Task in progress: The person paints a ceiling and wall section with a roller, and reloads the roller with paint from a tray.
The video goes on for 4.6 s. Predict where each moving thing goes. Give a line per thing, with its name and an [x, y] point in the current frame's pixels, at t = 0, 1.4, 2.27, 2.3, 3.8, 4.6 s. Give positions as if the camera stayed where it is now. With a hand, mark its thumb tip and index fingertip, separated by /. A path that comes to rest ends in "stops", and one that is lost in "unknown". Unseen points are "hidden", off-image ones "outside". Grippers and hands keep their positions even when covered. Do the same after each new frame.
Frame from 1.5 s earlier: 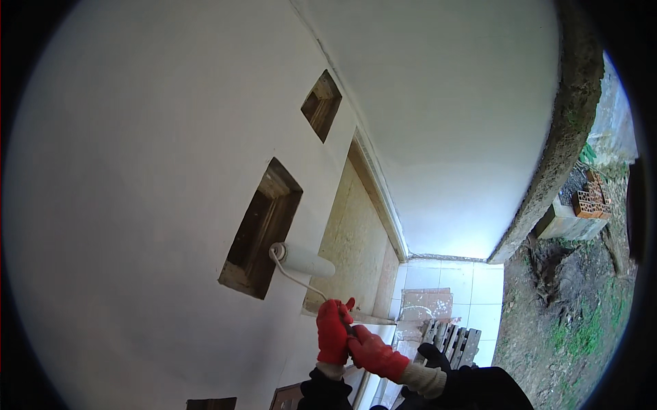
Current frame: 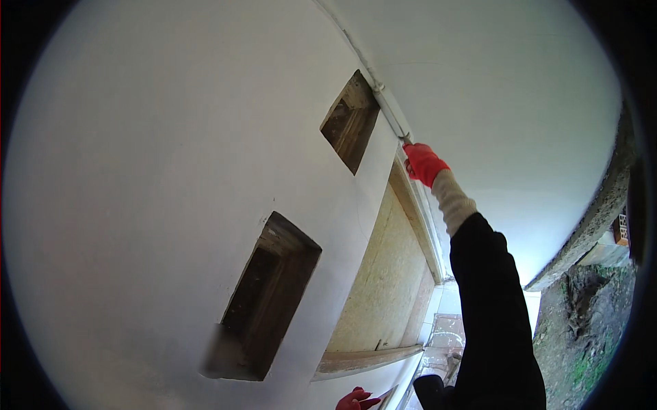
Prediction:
paint roller: [389, 109] [381, 142] [306, 353] [301, 361] [350, 255] [386, 118]
left hand: [358, 405]/[361, 393] [387, 326]/[393, 314] [362, 379]/[384, 368] [359, 386]/[381, 377] [397, 318]/[390, 303] [378, 338]/[375, 323]
right hand: [403, 145]/[405, 154] [416, 177]/[419, 185] [399, 405]/[390, 396] outside/[389, 402] [409, 325]/[406, 326] [406, 143]/[411, 150]

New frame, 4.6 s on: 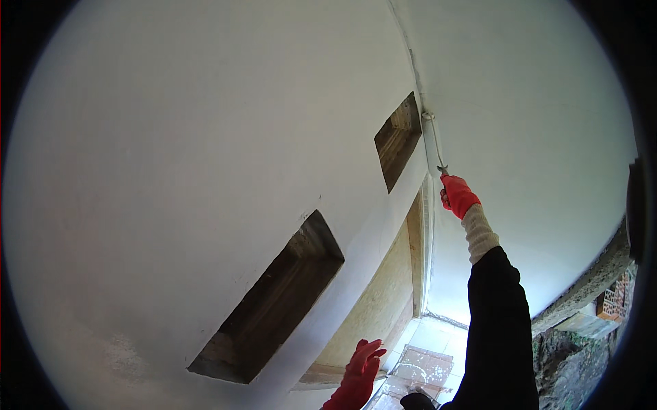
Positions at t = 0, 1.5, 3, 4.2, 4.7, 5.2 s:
paint roller: [431, 143] [280, 389] hidden hidden hidden hidden
left hand: [378, 359]/[377, 343] outside outside unknown
right hand: [444, 173]/[446, 181] outside unknown

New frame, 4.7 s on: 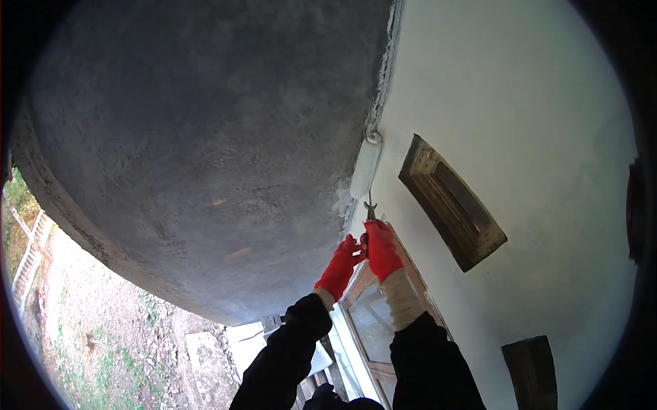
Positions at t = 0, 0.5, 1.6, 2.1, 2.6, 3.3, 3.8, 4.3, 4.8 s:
paint roller: [364, 167] [349, 342] [373, 369] [336, 326] [324, 313] [323, 322] [299, 326] [262, 312] [213, 343]
white paint tray: [318, 359] [318, 359] [318, 359] [301, 353] [300, 351] [283, 373] outside outside hidden
left hand: [346, 238]/[361, 242] [386, 387]/[386, 381] [300, 395]/[301, 399] [283, 372]/[278, 374] [277, 364]/[278, 368] [271, 387]/[272, 393] outside outside outside
right hand: [369, 223]/[364, 226] [374, 397]/[376, 394] outside [341, 376]/[344, 375] [326, 356]/[327, 354] [336, 380]/[338, 377] [333, 403]/[332, 398] [319, 401]/[319, 398] outside

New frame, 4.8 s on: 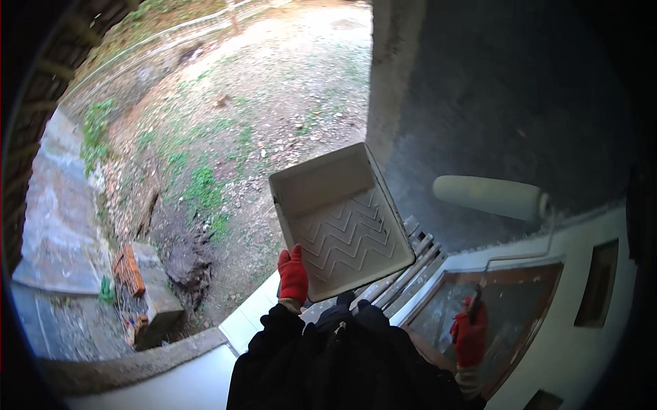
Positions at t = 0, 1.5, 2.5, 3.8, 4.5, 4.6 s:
paint roller: [490, 198] [184, 328] [249, 370] [253, 372] [256, 378] [259, 376]
white paint tray: [341, 222] [235, 342] [267, 360] [272, 361] stops
left hand: [299, 245]/[299, 257] [249, 373]/[260, 375] [283, 373]/[290, 372] [288, 376]/[293, 373] stops
right hand: [462, 312]/[465, 302] [245, 341]/[245, 340] [276, 356]/[273, 356] [281, 360]/[280, 360] [275, 357]/[266, 360] [277, 357]/[270, 360]

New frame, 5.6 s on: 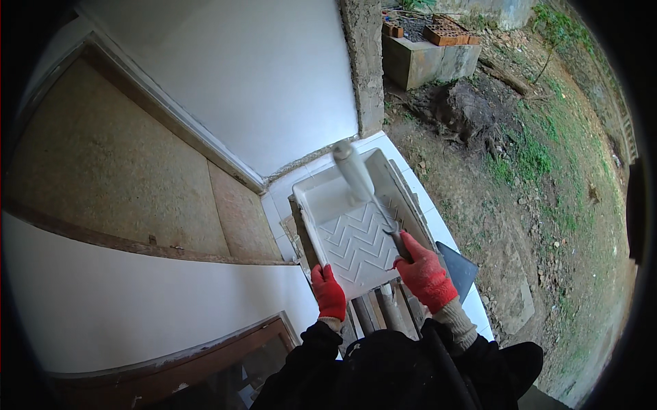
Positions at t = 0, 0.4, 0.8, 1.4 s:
paint roller: [354, 172] [382, 165] [354, 198] [345, 194]
right hand: [398, 261]/[405, 232] [395, 259]/[402, 235] [388, 268]/[381, 257] [373, 265]/[377, 241]

